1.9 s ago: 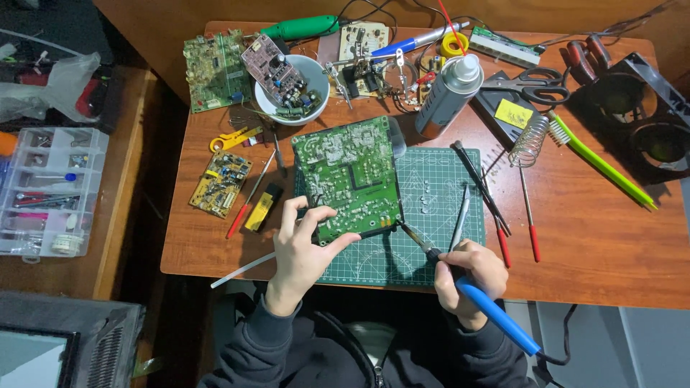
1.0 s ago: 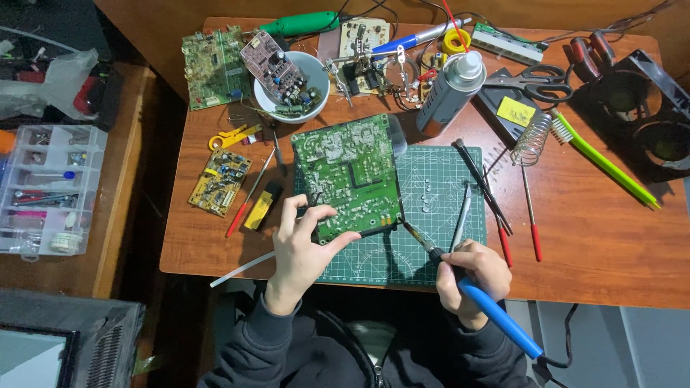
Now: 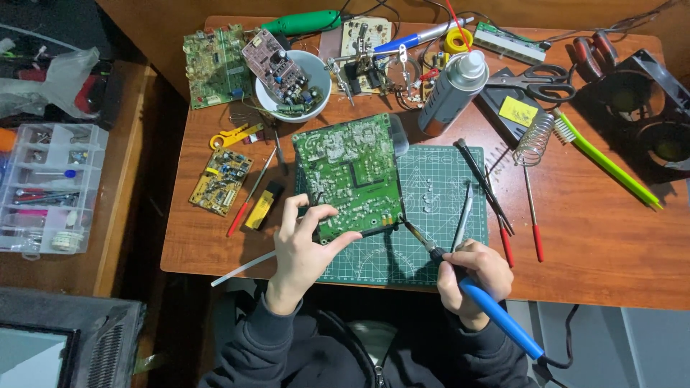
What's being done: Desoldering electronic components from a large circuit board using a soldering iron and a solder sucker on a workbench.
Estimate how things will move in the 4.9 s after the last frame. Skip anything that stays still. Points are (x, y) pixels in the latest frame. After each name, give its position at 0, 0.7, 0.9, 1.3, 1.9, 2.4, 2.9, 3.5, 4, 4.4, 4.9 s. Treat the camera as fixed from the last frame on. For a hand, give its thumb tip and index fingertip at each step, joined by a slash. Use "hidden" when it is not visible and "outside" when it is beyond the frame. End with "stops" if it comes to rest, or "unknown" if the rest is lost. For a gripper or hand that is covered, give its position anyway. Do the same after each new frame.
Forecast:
blue soldering iron: (472, 289) (471, 288) (472, 288) (469, 287) (468, 288) (472, 290) (475, 291) (473, 288) (477, 290) (461, 289) (457, 286)
right hand: (445, 259)/(447, 262) (444, 258)/(446, 262) (446, 259)/(448, 261) (442, 256)/(444, 260) (441, 257)/(443, 262) (444, 261)/(445, 265) (448, 260)/(450, 264) (445, 260)/(448, 261) (450, 259)/(452, 261) (433, 263)/(435, 264) (431, 260)/(433, 260)

